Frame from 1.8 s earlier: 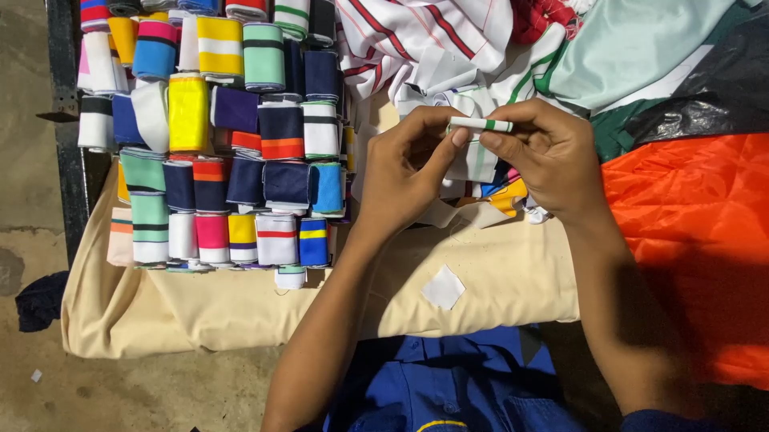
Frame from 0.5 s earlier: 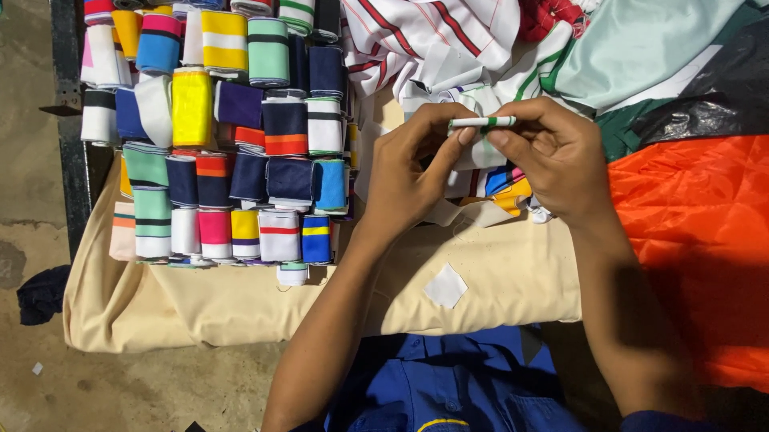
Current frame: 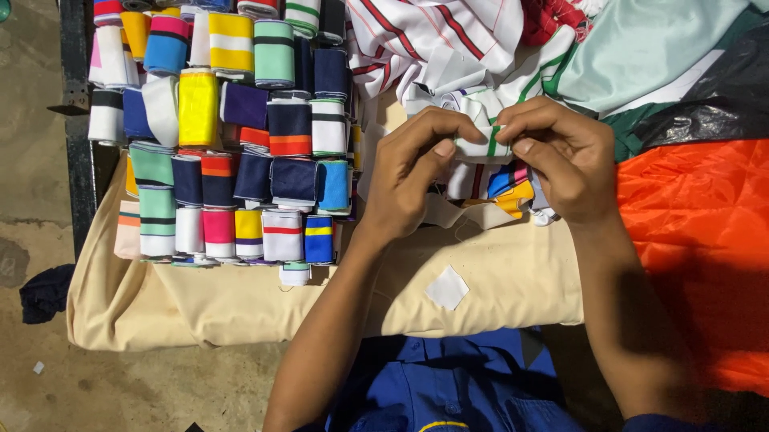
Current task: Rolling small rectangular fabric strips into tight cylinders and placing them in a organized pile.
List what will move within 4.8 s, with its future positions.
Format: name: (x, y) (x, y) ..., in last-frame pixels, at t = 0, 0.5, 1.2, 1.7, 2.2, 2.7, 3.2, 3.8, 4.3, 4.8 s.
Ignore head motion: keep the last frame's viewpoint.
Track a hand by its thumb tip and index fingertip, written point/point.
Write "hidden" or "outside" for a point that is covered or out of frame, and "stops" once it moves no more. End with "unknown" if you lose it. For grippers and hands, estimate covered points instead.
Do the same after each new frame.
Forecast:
white fabric strip with green stripe: (485, 142) (485, 135) (494, 130) (486, 134) (491, 133) (488, 135) (488, 124) (490, 133) (490, 124) (487, 120)
left hand: (450, 140)/(481, 135) (481, 140)/(473, 101) (456, 126)/(466, 106) (469, 127)/(465, 107) (469, 140)/(476, 125) (478, 143)/(485, 126) (470, 129)/(471, 113) (472, 139)/(477, 121) (475, 131)/(481, 109) (477, 132)/(476, 92)
right hand: (524, 136)/(511, 133) (494, 142)/(492, 117) (508, 136)/(512, 120) (513, 139)/(504, 103) (510, 139)/(505, 126) (523, 140)/(509, 124) (507, 133)/(505, 114) (524, 143)/(512, 107) (502, 132)/(497, 115) (503, 131)/(490, 117)

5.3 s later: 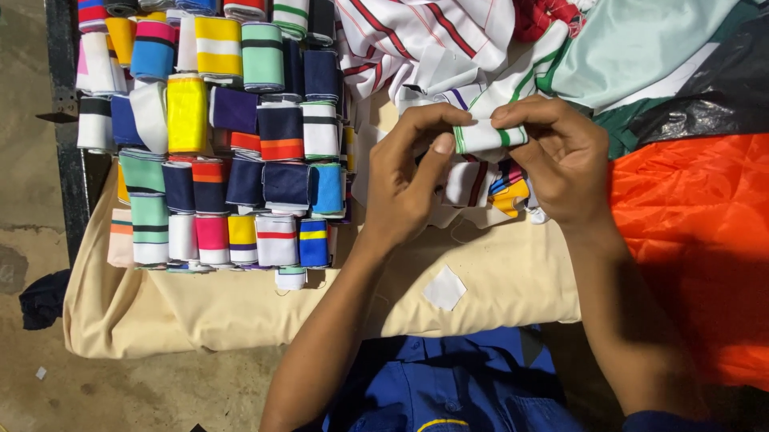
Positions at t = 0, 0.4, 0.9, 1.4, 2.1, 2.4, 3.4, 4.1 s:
left hand: (446, 132)/(464, 114) (471, 141)/(471, 119) (469, 146)/(475, 128) (467, 141)/(472, 118) (460, 137)/(470, 118) (459, 138)/(466, 109) (461, 136)/(463, 118) (467, 150)/(471, 117)
right hand: (507, 132)/(505, 119) (506, 150)/(495, 114) (505, 143)/(504, 124) (510, 139)/(502, 102) (503, 138)/(505, 119) (515, 139)/(500, 126) (501, 136)/(498, 112) (501, 149)/(494, 124)

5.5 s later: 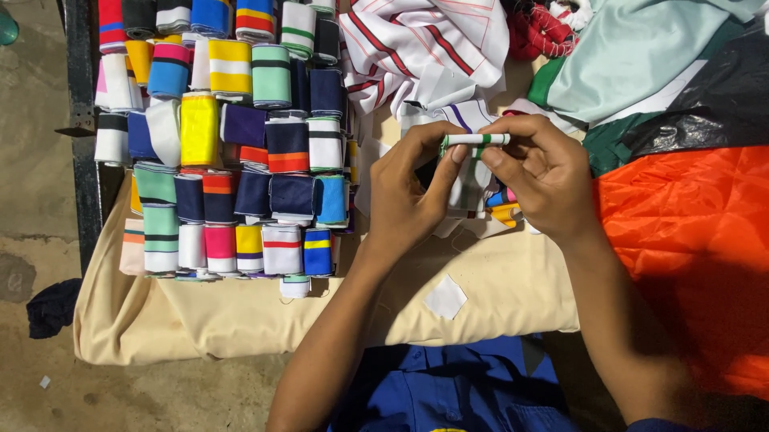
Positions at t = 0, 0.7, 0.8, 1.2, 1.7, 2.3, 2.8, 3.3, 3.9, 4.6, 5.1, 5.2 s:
white fabric strip with green stripe: (477, 140) (477, 147) (472, 145) (477, 141) (476, 142) (475, 149) (473, 140) (478, 144) (479, 138) (475, 145) (452, 160) (416, 172)
left hand: (461, 147)/(462, 130) (476, 159)/(468, 120) (465, 150)/(462, 117) (463, 146)/(462, 131) (461, 147)/(465, 135) (434, 140)/(459, 112) (461, 151)/(458, 132) (461, 143)/(461, 120) (466, 144)/(463, 126) (471, 152)/(462, 122) (441, 177)/(435, 165) (402, 192)/(394, 178)
right hand: (492, 151)/(489, 129) (502, 148)/(491, 137) (506, 161)/(490, 136) (490, 148)/(489, 127) (488, 154)/(486, 129) (513, 153)/(494, 138) (491, 143)/(482, 123) (494, 149)/(490, 130) (489, 146)/(489, 122) (496, 144)/(502, 116) (473, 160)/(493, 137) (438, 170)/(451, 151)

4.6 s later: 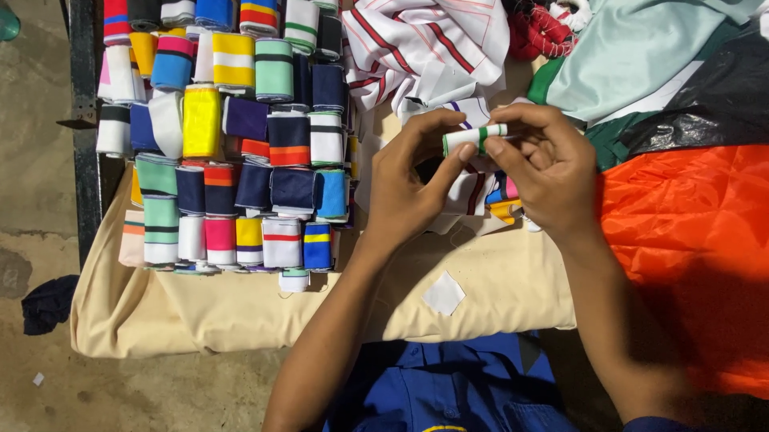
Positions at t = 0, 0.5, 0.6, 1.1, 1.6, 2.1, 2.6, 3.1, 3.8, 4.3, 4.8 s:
white fabric strip with green stripe: (475, 139) (451, 153) (415, 164) (226, 136) (235, 134) (235, 123) stops
dark green and white fabric strip: hidden hidden hidden hidden hidden hidden hidden hidden (542, 184) (526, 100) (477, 112)
bunch of multicolored fabric scraps: (485, 192) (485, 192) (485, 192) (485, 192) (485, 192) (485, 192) (476, 164) (510, 112) (513, 74) stops
left hand: (470, 145)/(462, 115) (441, 168)/(435, 156) (402, 183)/(394, 169) (230, 192)/(206, 163) (248, 175)/(226, 138) (357, 228)/(370, 198) (438, 204)/(448, 144) (455, 152)/(450, 108) (525, 212)/(532, 160) (495, 148)/(498, 97) (466, 114)/(464, 116)
right hand: (495, 138)/(501, 111) (472, 152)/(492, 130) (437, 162)/(451, 143) (227, 122)/(229, 110) (224, 115)/(235, 112) (399, 141)/(391, 126) (505, 191)/(482, 139) (536, 147)/(561, 73) (541, 207)/(534, 173) (537, 78)/(550, 61) (476, 150)/(485, 87)

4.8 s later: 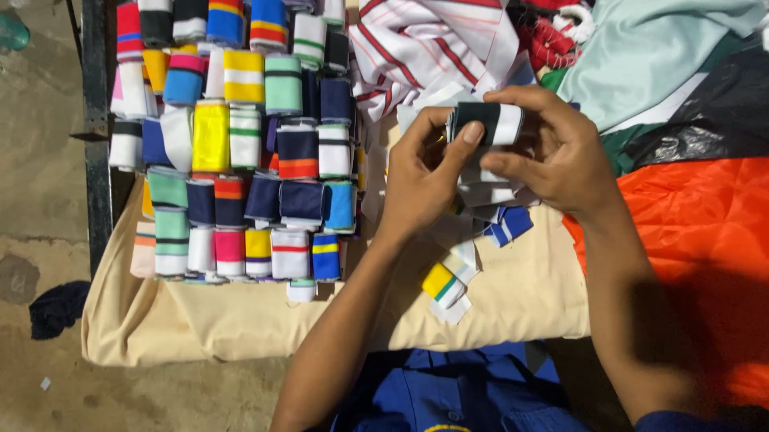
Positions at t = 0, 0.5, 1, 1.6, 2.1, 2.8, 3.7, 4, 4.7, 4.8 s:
left hand: (475, 128)/(473, 129) (484, 138)/(478, 119) (482, 141)/(474, 130) (476, 144)/(471, 137) (465, 140)/(463, 117) (463, 138)/(445, 94) (464, 137)/(462, 115) (452, 133)/(459, 108) (465, 140)/(469, 116) (467, 141)/(469, 113)
right hand: (484, 162)/(493, 99) (505, 129)/(501, 134) (494, 134)/(500, 122) (498, 131)/(498, 126) (487, 139)/(488, 118) (500, 138)/(501, 82) (493, 139)/(494, 116) (497, 140)/(494, 126) (484, 137)/(483, 113) (485, 138)/(485, 113)

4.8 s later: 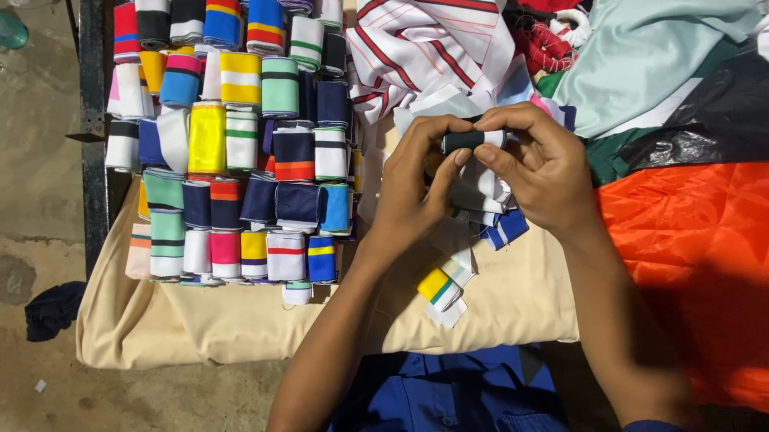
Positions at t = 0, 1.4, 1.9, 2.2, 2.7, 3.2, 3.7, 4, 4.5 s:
dark green and white fabric strip: (472, 142) (473, 144) (470, 146) (469, 137) (476, 144) (459, 152) (466, 143) (468, 145) (470, 137)
left hand: (463, 148)/(465, 121) (467, 149)/(458, 111) (463, 152)/(454, 111) (459, 148)/(456, 128) (467, 153)/(452, 113) (476, 164)/(455, 98) (461, 150)/(464, 128) (463, 150)/(461, 130) (460, 144)/(462, 120)
right hand: (481, 146)/(481, 121) (491, 150)/(487, 111) (477, 144)/(468, 120) (486, 142)/(481, 125) (487, 143)/(486, 121) (470, 157)/(461, 123) (481, 152)/(479, 126) (481, 148)/(478, 126) (485, 146)/(481, 123)

